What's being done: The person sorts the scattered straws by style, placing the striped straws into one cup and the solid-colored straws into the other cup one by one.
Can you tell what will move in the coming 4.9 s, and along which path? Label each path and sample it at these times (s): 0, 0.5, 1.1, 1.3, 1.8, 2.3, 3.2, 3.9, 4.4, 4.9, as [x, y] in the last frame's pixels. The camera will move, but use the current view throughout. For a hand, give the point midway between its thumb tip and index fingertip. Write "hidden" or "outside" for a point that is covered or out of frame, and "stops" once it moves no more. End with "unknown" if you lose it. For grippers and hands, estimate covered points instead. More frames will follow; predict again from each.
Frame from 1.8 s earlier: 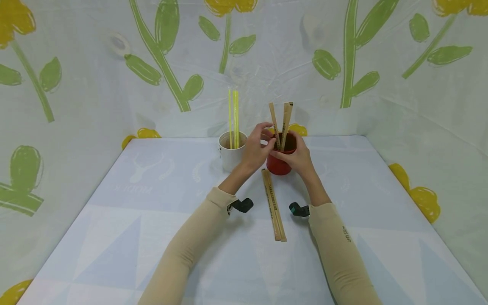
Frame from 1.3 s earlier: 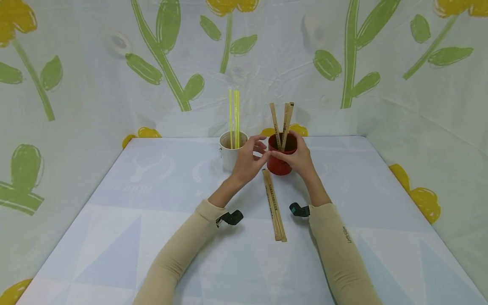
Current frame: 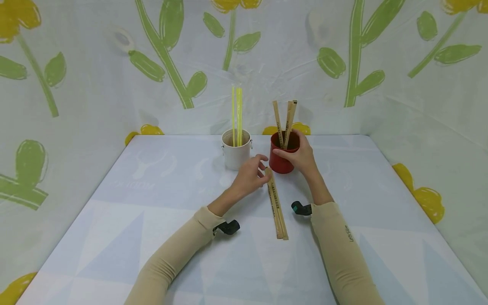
brown paper-wrapped straw: [274, 202] [274, 202] [274, 202] [273, 202] [271, 203] [266, 204] [261, 202] [259, 202] stops
left hand: [268, 168] [272, 176] [274, 183] [274, 183] [269, 192] [265, 195] [263, 193] [263, 190] stops

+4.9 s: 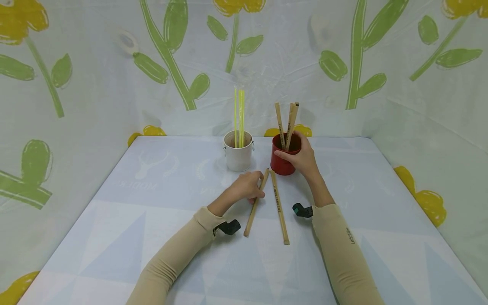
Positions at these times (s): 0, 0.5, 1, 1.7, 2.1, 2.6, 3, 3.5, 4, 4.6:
brown paper-wrapped straw: [257, 202] [257, 197] [260, 186] [265, 174] [272, 154] [278, 123] [280, 109] [280, 108] [284, 115] [286, 123]
left hand: [262, 189] [263, 184] [264, 172] [267, 161] [273, 140] [277, 114] [279, 102] [281, 101] [284, 109] [283, 118]

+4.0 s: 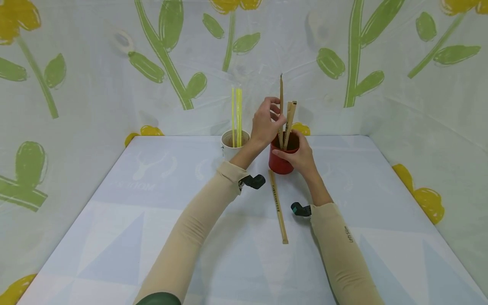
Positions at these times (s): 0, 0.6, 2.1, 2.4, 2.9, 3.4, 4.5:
brown paper-wrapped straw: [281, 114] [284, 122] [286, 131] stops
left hand: [281, 108] [281, 117] [271, 142] [270, 152] [273, 170] [276, 182] [278, 189]

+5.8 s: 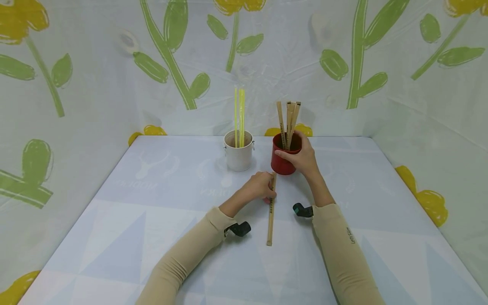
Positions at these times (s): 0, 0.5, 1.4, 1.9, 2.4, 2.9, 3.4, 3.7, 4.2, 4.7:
brown paper-wrapped straw: [271, 208] [269, 208] [265, 207] [262, 206] [261, 203] [265, 200] [269, 190] [276, 172] [283, 129] [284, 104]
left hand: [274, 194] [273, 191] [273, 190] [274, 191] [274, 189] [276, 187] [279, 177] [283, 156] [283, 114] [283, 93]

